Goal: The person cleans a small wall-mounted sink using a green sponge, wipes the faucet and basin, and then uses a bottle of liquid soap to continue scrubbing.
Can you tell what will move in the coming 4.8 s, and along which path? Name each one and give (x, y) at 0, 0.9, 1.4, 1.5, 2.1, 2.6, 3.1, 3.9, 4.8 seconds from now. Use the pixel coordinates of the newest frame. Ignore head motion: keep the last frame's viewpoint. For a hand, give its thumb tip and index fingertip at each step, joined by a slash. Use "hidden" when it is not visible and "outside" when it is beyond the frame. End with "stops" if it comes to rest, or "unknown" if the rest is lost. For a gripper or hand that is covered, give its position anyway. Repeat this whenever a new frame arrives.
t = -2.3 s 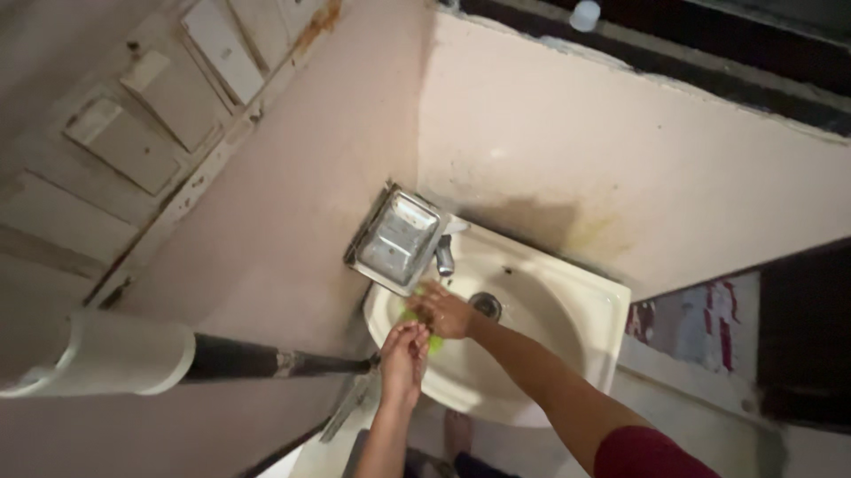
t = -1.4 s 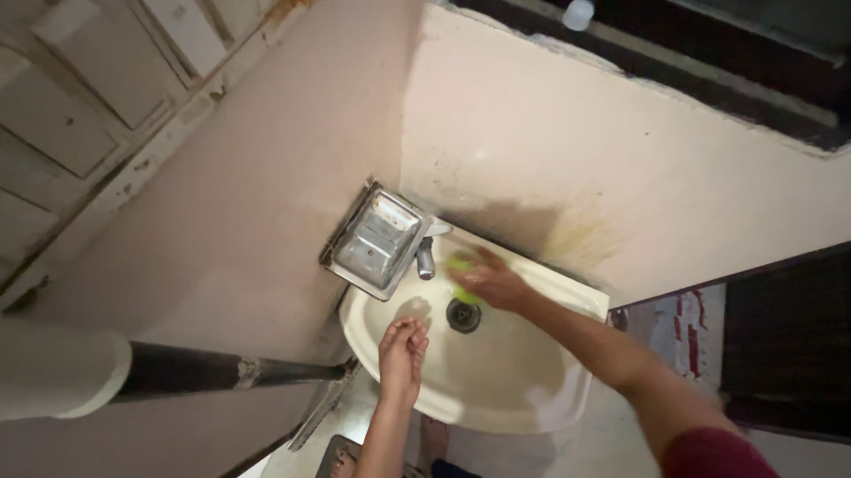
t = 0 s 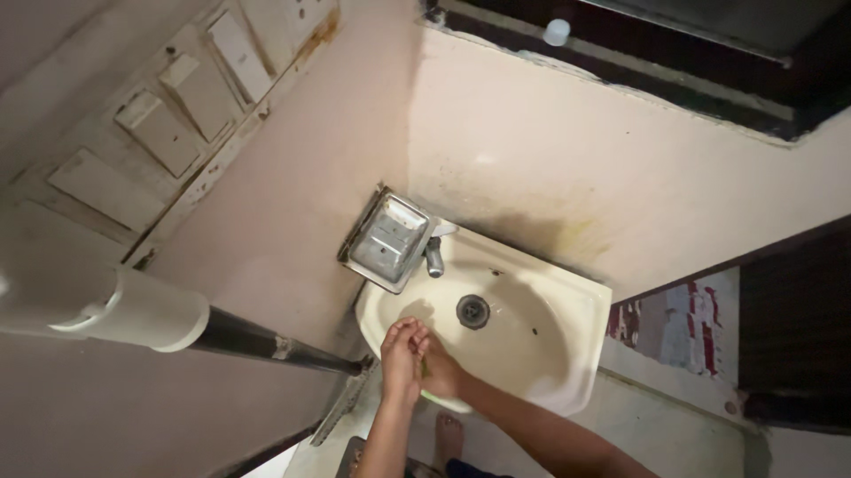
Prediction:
bright green sponge cloth: hidden (452, 293) (422, 296) (432, 288) hidden hidden (427, 375) (458, 286) (471, 266)
left hand: (411, 325)/(411, 321) (400, 332)/(399, 329) (399, 330)/(398, 328) (401, 332)/(399, 330) (389, 329)/(387, 324) (379, 330)/(379, 327) (374, 341)/(373, 338) (380, 341)/(378, 336) (393, 332)/(393, 328)
right hand: (407, 379)/(419, 336) (424, 290)/(439, 277) (424, 278)/(432, 278) (427, 278)/(437, 278) (382, 256)/(389, 237) (373, 252)/(380, 232) (417, 395)/(404, 369) (444, 292)/(419, 287) (476, 282)/(448, 257)

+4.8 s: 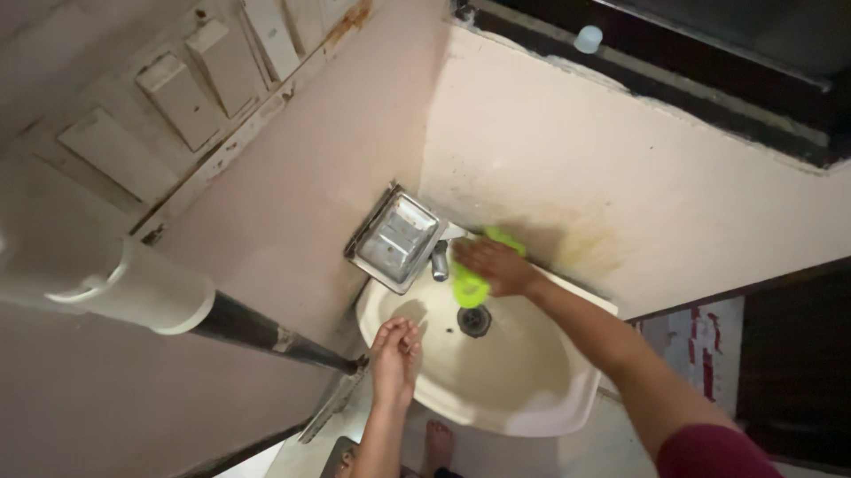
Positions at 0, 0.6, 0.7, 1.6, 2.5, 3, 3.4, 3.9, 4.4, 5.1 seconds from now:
bright green sponge cloth: (480, 270) (532, 407) (486, 399) (434, 305) (492, 267) (510, 278) (460, 256) (467, 262) (477, 335) (476, 334)
left hand: (399, 328)/(400, 324) (394, 327)/(393, 322) (391, 327)/(390, 323) (390, 327)/(389, 323) (395, 326)/(395, 322) (404, 326)/(403, 320) (401, 327)/(401, 322) (397, 330)/(397, 324) (403, 328)/(400, 319) (420, 286)/(436, 283)
right hand: (484, 286)/(459, 260) (503, 433)/(510, 380) (459, 417)/(472, 370) (433, 303)/(406, 296) (494, 276)/(470, 256) (507, 291)/(489, 260) (467, 266)/(448, 240) (471, 266)/(456, 243) (472, 317)/(471, 316) (446, 278)/(445, 282)

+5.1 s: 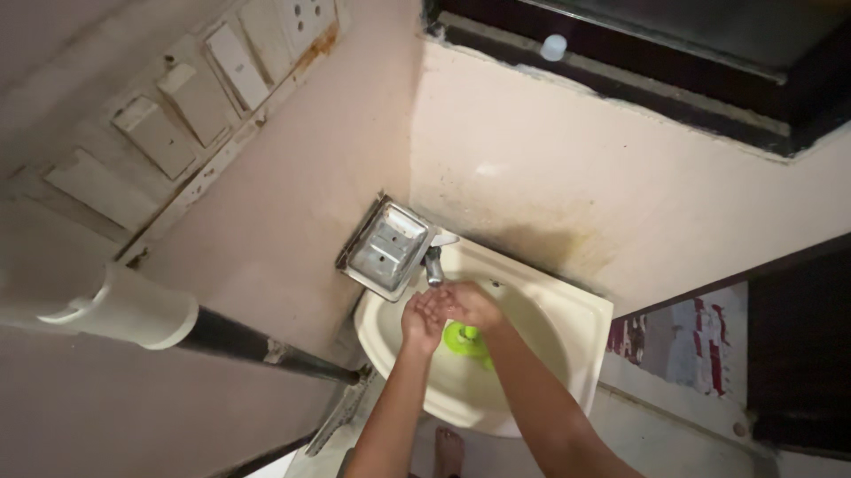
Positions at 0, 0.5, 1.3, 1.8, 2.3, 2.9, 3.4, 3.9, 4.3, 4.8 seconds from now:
left hand: (417, 292)/(433, 289) (444, 286)/(443, 281) (419, 293)/(432, 283) (427, 273)/(432, 282) (407, 303)/(416, 304) (427, 314)/(433, 317) (423, 313)/(428, 318) (419, 314)/(424, 313) (428, 310)/(435, 314) (431, 316)/(437, 313)
right hand: (442, 283)/(441, 287) (454, 224)/(446, 225) (438, 281)/(433, 282) (451, 272)/(438, 275) (435, 276)/(436, 281) (377, 231)/(364, 224) (451, 265)/(450, 274) (434, 276)/(435, 277) (415, 237)/(402, 246) (458, 231)/(451, 231)

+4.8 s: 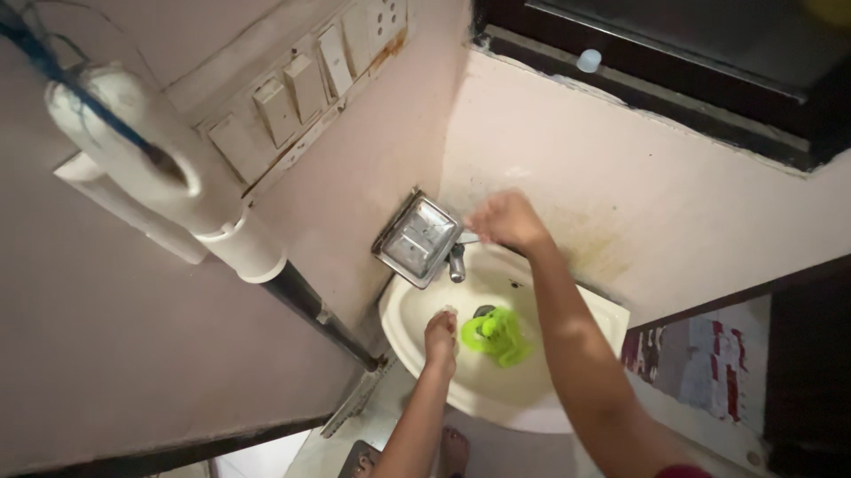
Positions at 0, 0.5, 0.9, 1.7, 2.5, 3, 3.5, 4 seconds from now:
bright green sponge cloth: (495, 335) (495, 335) (495, 335) (495, 335) (435, 247) (384, 275) (372, 268) (365, 270)
left hand: (446, 314)/(453, 311) (436, 308)/(447, 305) (436, 306)/(448, 306) (439, 324)/(450, 323) (386, 309)/(395, 290) (398, 298)/(405, 288) (399, 300)/(403, 283) (392, 299)/(395, 284)
right hand: (480, 233)/(473, 233) (441, 271)/(436, 269) (458, 283)/(460, 286) (481, 253)/(489, 257) (453, 268)/(441, 247) (398, 265)/(391, 257) (379, 273)/(379, 263) (386, 291)/(383, 279)

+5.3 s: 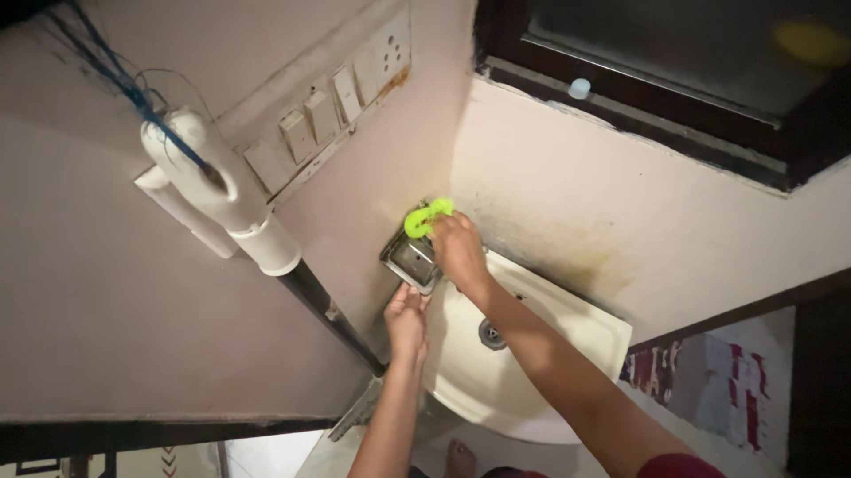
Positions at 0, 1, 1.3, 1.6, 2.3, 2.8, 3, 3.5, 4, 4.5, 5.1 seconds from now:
bright green sponge cloth: (427, 219) (418, 233) (475, 251) (481, 319) (464, 282) (461, 238) (460, 221) (450, 361) (456, 301) (486, 280) (502, 269)
left hand: (415, 285)/(419, 271) (415, 284)/(419, 270) (415, 282)/(419, 270) (430, 310)/(423, 303) (420, 313)/(416, 303) (424, 309)/(423, 299) (416, 312)/(415, 302) (413, 311)/(416, 304) (410, 305)/(413, 296) (406, 307)/(409, 299) (433, 301)/(436, 299)
right hand: (435, 236)/(435, 229) (427, 247)/(425, 240) (477, 265)/(480, 256) (487, 300)/(483, 299) (426, 269)/(435, 253) (427, 250)/(433, 242) (432, 246)/(433, 245) (422, 379)/(417, 356) (462, 315)/(447, 305) (485, 296)/(476, 280) (499, 293)/(489, 271)

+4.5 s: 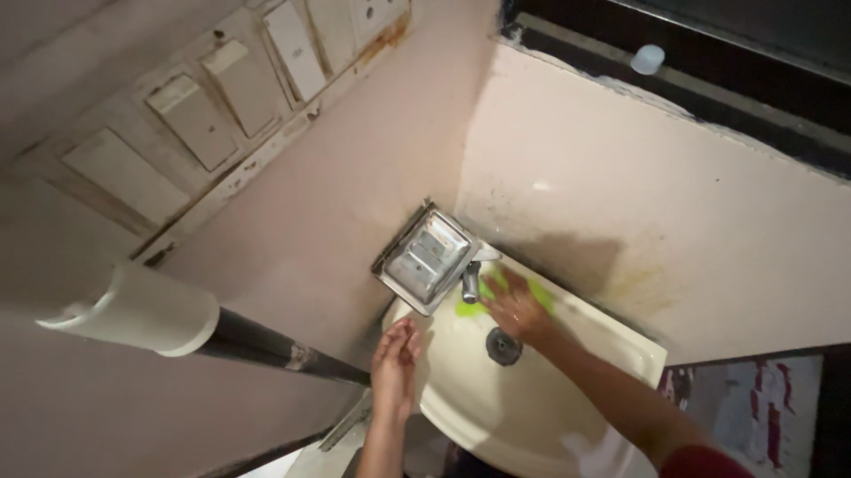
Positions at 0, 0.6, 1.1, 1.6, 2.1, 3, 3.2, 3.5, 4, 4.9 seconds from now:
bright green sponge cloth: (497, 292) (517, 279) (608, 361) (495, 425) (516, 359) (466, 314) (535, 321) (509, 294) (598, 460) (404, 374)
left hand: (402, 333)/(405, 322) (434, 327)/(438, 323) (458, 336)/(463, 327) (460, 346)/(465, 337) (451, 346)/(456, 338) (451, 334)/(456, 326) (451, 336)/(455, 329) (465, 335)/(468, 328) (473, 343)/(478, 334) (397, 411)/(405, 396)
right hand: (497, 312)/(485, 293) (513, 308)/(501, 281) (601, 388)/(592, 359) (475, 433)/(485, 410) (507, 379)/(504, 350) (499, 325)/(480, 319) (544, 336)/(529, 315) (523, 320)/(508, 289) (601, 465)/(600, 431) (418, 376)/(406, 363)

